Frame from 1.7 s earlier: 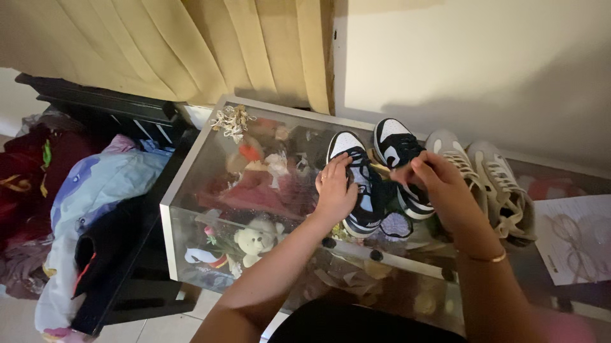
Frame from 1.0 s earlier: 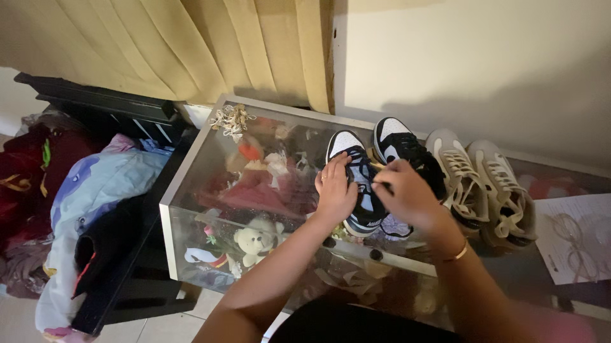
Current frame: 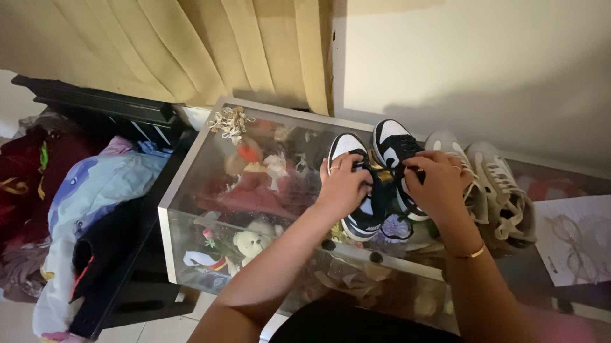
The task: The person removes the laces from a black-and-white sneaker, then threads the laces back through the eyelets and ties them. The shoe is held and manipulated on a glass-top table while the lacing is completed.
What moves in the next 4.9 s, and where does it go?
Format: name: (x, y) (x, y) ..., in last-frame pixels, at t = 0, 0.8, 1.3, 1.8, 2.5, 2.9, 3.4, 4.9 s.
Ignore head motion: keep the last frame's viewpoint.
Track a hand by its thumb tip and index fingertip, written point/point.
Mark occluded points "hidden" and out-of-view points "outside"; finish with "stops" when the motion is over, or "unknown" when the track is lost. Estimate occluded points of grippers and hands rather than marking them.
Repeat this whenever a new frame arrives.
black shoelace: (380, 171) (366, 174) (369, 167) (367, 166) (371, 169) (382, 164) (370, 166) (350, 152)
left hand: (366, 190)/(368, 183) (360, 170)/(357, 164) (360, 172)/(362, 170) (362, 170)/(364, 173) (367, 167)/(368, 172) (369, 170)/(374, 179) (369, 172)/(365, 177) (340, 148)/(339, 143)
right hand: (408, 172)/(406, 163) (371, 185)/(370, 177) (380, 160)/(376, 156) (376, 169)/(366, 160) (379, 168)/(375, 135) (407, 147)/(397, 137) (379, 167)/(370, 156) (373, 166)/(370, 160)

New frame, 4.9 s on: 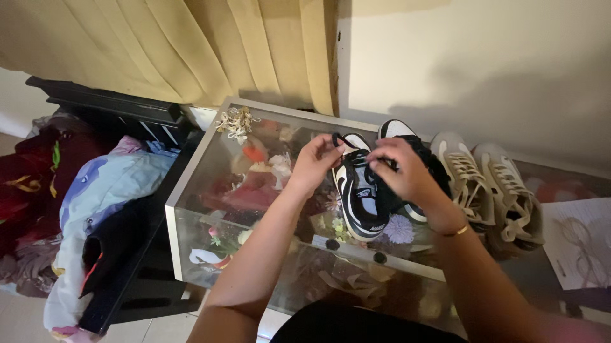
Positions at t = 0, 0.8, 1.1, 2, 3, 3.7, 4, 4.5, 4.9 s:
black shoelace: (352, 152) (353, 161) (353, 161) (354, 162) (355, 163) (356, 170) stops
left hand: (342, 148)/(342, 143) (343, 167)/(335, 155) (343, 165)/(337, 156) (345, 168)/(338, 158) (357, 181)/(347, 167) (354, 178)/(345, 167) (349, 177)/(340, 168) (348, 175)/(341, 166) (352, 178)/(343, 167)
right hand: (375, 167)/(372, 161) (362, 185)/(358, 171) (363, 186)/(358, 172) (362, 184)/(360, 172) (364, 172)/(364, 171) (379, 171)/(367, 175) (387, 162)/(374, 166) (381, 161)/(384, 169) (358, 181)/(359, 174)

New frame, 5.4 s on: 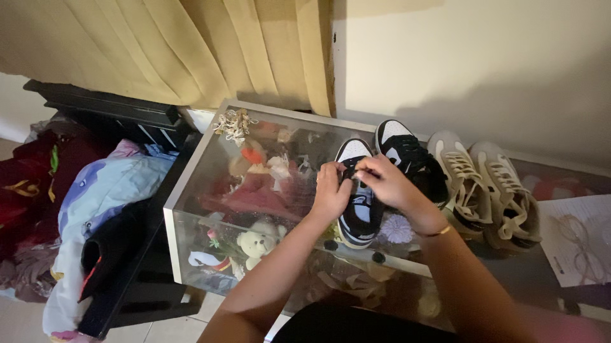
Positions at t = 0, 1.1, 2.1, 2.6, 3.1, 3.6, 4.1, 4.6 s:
black shoelace: (352, 171) (360, 171) (363, 174) (360, 172) (363, 174) (374, 176) (379, 171) (382, 169)
left hand: (347, 180)/(341, 168) (347, 177)/(342, 165) (345, 176)/(343, 165) (345, 176)/(343, 164) (354, 178)/(353, 174) (368, 177)/(367, 176) (360, 156)/(362, 168) (375, 150)/(371, 163)
right hand: (357, 176)/(358, 172) (364, 192)/(363, 185) (381, 178)/(383, 182) (363, 205)/(365, 201) (372, 195)/(374, 197) (381, 182)/(384, 185) (418, 170)/(413, 183) (410, 182)/(407, 189)

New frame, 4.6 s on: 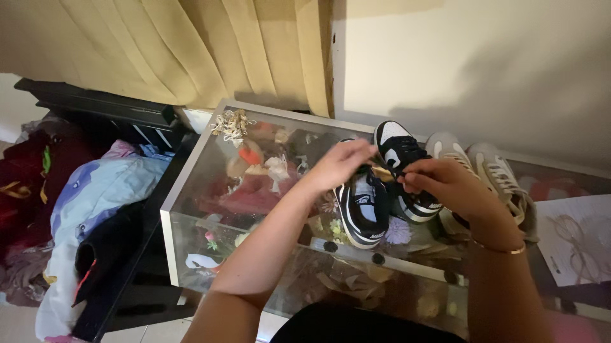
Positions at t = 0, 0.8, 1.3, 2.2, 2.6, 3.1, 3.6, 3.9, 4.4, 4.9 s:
black shoelace: (380, 168) (376, 166) (386, 155) (388, 165) (373, 180) (372, 177) (370, 179) (368, 179) (367, 179) (363, 177)
left hand: (374, 149)/(369, 162) (362, 140)/(360, 140) (360, 146)/(353, 131) (378, 170)/(372, 170) (367, 183)/(359, 177) (366, 184)/(361, 180) (364, 185)/(361, 181) (365, 186)/(361, 182) (358, 180)/(359, 182) (351, 191)/(353, 179)
right hand: (408, 180)/(405, 187) (421, 171)/(414, 184) (435, 158)/(424, 156) (419, 155)/(417, 153) (388, 164)/(388, 161) (377, 170)/(379, 166) (372, 174)/(376, 176) (374, 175)/(375, 176) (371, 187)/(378, 168) (371, 189)/(370, 181)

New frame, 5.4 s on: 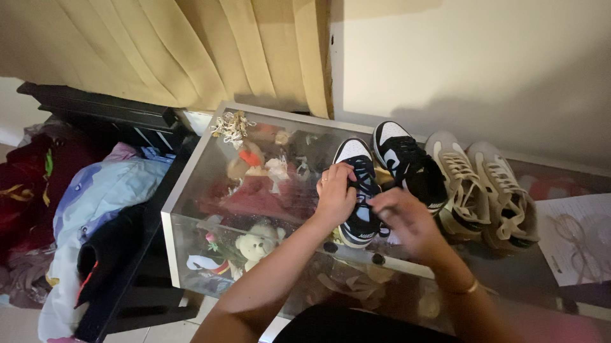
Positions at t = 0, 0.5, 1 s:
right hand: (385, 212)/(380, 209) (383, 201)/(391, 197) (373, 213)/(373, 214)

